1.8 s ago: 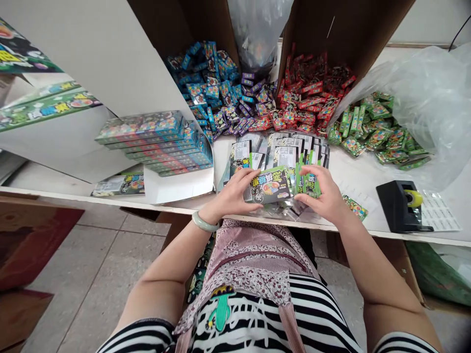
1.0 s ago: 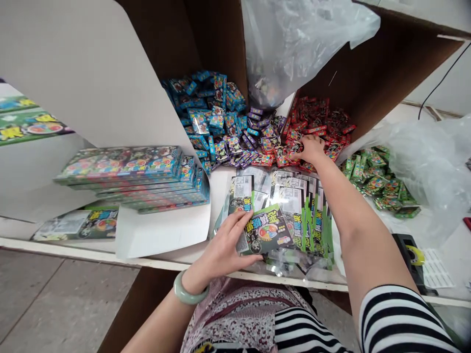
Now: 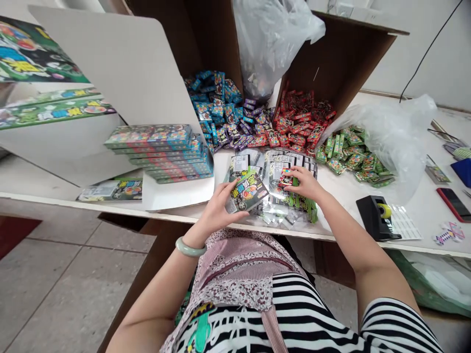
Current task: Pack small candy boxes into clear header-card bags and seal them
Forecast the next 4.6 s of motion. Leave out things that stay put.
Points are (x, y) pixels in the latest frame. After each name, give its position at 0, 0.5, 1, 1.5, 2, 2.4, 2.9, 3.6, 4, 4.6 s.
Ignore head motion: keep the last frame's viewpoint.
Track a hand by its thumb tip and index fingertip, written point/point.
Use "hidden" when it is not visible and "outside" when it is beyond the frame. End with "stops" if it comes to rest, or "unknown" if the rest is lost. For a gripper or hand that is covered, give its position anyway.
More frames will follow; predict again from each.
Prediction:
clear bag with black and green header card: (248, 192) (263, 209) (265, 208) (253, 197) (248, 192) (240, 188) (248, 193) (259, 207) (263, 208) (248, 196)
small red candy box: (286, 177) (292, 209) (286, 203) hidden hidden hidden hidden hidden hidden hidden
small purple candy box: hidden hidden hidden hidden (261, 128) (289, 157) (296, 184) (286, 207) (285, 205) hidden
left hand: (248, 212)/(239, 180) (253, 231)/(257, 192) (259, 230)/(256, 191) (252, 221)/(243, 184) (246, 215)/(238, 179) (241, 206)/(229, 175) (248, 212)/(240, 180) (253, 227)/(254, 191) (256, 232)/(258, 195) (249, 221)/(239, 184)
right hand: (284, 186)/(284, 174) (297, 226)/(284, 210) (286, 220)/(282, 192) (274, 147)/(272, 145) (264, 129)/(265, 124) (287, 162)/(287, 159) (294, 196)/(293, 175) (295, 214)/(273, 202) (287, 219)/(268, 198) (261, 156)/(259, 154)

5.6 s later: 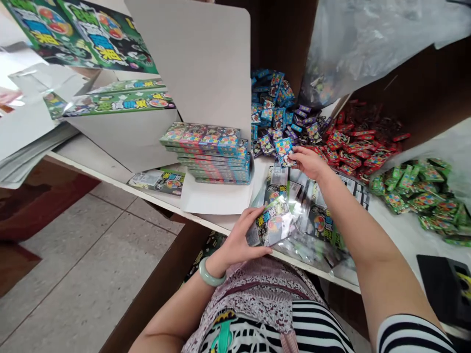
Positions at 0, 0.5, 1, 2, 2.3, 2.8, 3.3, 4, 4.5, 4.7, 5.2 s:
clear bag with black and green header card: (274, 223) (280, 225) (291, 229) (296, 240) (297, 246) (295, 237) (302, 265) (304, 275) (304, 281) (301, 280) (300, 273)
small blue candy box: (284, 151) (355, 206) (352, 221) (333, 250) (331, 249) (319, 234) hidden hidden hidden hidden hidden
left hand: (272, 254)/(265, 207) (280, 249)/(272, 208) (288, 255)/(284, 213) (286, 265)/(292, 222) (286, 272)/(295, 227) (293, 264)/(288, 222) (297, 260)/(286, 223) (302, 246)/(298, 236) (306, 247)/(298, 249) (303, 252)/(297, 249) (299, 252)/(299, 233)
right hand: (287, 157)/(286, 152) (349, 212)/(349, 203) (348, 239)/(344, 204) (344, 269)/(326, 240) (331, 266)/(315, 239) (315, 251)/(315, 227) (322, 248)/(332, 230) (322, 251)/(323, 241) (315, 249)/(318, 253) (318, 261)/(313, 255) (319, 252)/(314, 251)

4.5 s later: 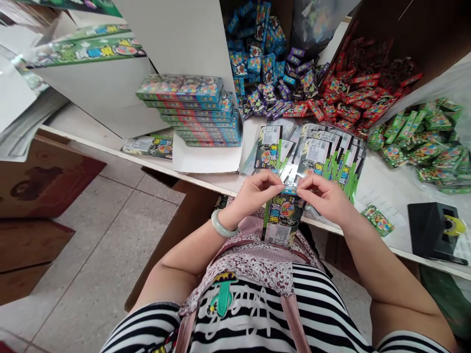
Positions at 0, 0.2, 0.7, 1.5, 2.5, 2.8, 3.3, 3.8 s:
clear bag with black and green header card: (283, 216) (280, 215) (282, 213) (284, 209) (287, 213) (284, 212) (284, 211) (175, 55)
left hand: (285, 186)/(279, 190) (281, 189)/(278, 191) (281, 195)/(282, 180) (278, 185)/(276, 179) (289, 189)/(286, 188) (287, 185)/(285, 186) (290, 192)/(284, 181) (160, 119)/(159, 92)
right hand: (295, 189)/(299, 194) (298, 200)/(292, 195) (300, 194)/(296, 194) (393, 208)/(388, 207) (296, 182)/(299, 190) (290, 180)/(294, 188) (289, 183)/(289, 180) (304, 172)/(299, 170)

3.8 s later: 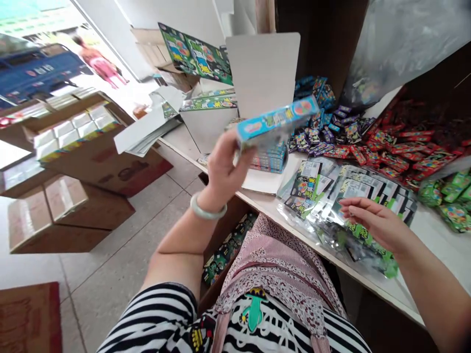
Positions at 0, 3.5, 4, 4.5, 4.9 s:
clear bag with black and green header card: (276, 122) hidden hidden (256, 122) (256, 122)

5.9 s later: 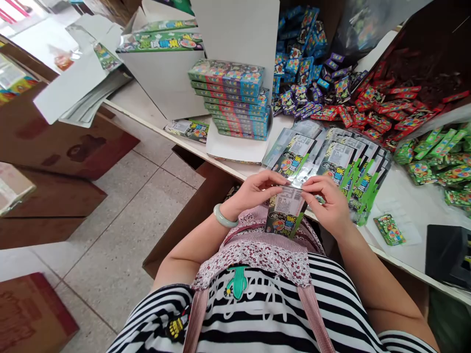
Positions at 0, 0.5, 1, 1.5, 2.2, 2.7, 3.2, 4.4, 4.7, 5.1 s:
clear bag with black and green header card: (286, 212) (296, 210) (306, 205) (311, 208) (305, 208) (303, 208) (306, 167) (321, 173) (320, 174) (317, 173)
small green candy box: hidden hidden hidden hidden hidden hidden (455, 174) (376, 174) (368, 178) (358, 188)
left hand: (284, 191)/(284, 185) (294, 187)/(294, 184) (304, 178)/(302, 173) (311, 181)/(309, 177) (318, 186)/(309, 182) (308, 179)/(307, 171) (294, 152)/(285, 145) (308, 187)/(326, 155) (306, 189)/(328, 155) (305, 189)/(324, 153)
right hand: (303, 193)/(302, 192) (310, 192)/(307, 189) (419, 217)/(414, 213) (426, 217)/(422, 220) (317, 178)/(318, 183) (323, 174)/(321, 171) (458, 173)/outside (362, 185)/(377, 158) (359, 188)/(376, 155) (351, 201)/(352, 171)

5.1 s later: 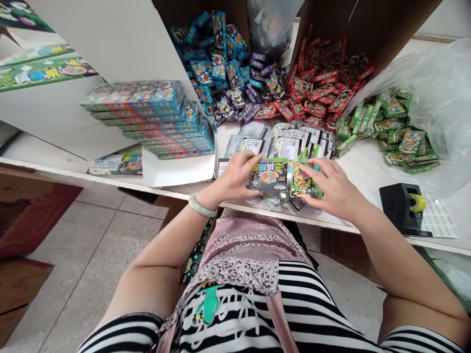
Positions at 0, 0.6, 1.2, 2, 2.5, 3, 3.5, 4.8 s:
clear bag with black and green header card: (266, 176) (271, 189) (272, 178) (252, 168) (249, 170) (256, 175) (263, 189) (263, 184)
small green candy box: (305, 180) (302, 192) (298, 176) hidden hidden hidden hidden hidden
small red candy box: hidden hidden hidden (290, 99) (305, 164) (305, 166) (294, 187) (291, 182)
left hand: (262, 193)/(266, 155) (262, 204)/(272, 168) (265, 199)/(265, 162) (254, 189)/(245, 149) (253, 190)/(244, 152) (255, 195)/(249, 159) (257, 207)/(261, 170) (260, 206)/(260, 167)
right hand: (304, 194)/(294, 165) (306, 203)/(289, 182) (288, 191)/(288, 164) (287, 108)/(289, 106) (304, 156)/(295, 156) (302, 180)/(308, 156) (305, 198)/(282, 178) (296, 195)/(282, 172)

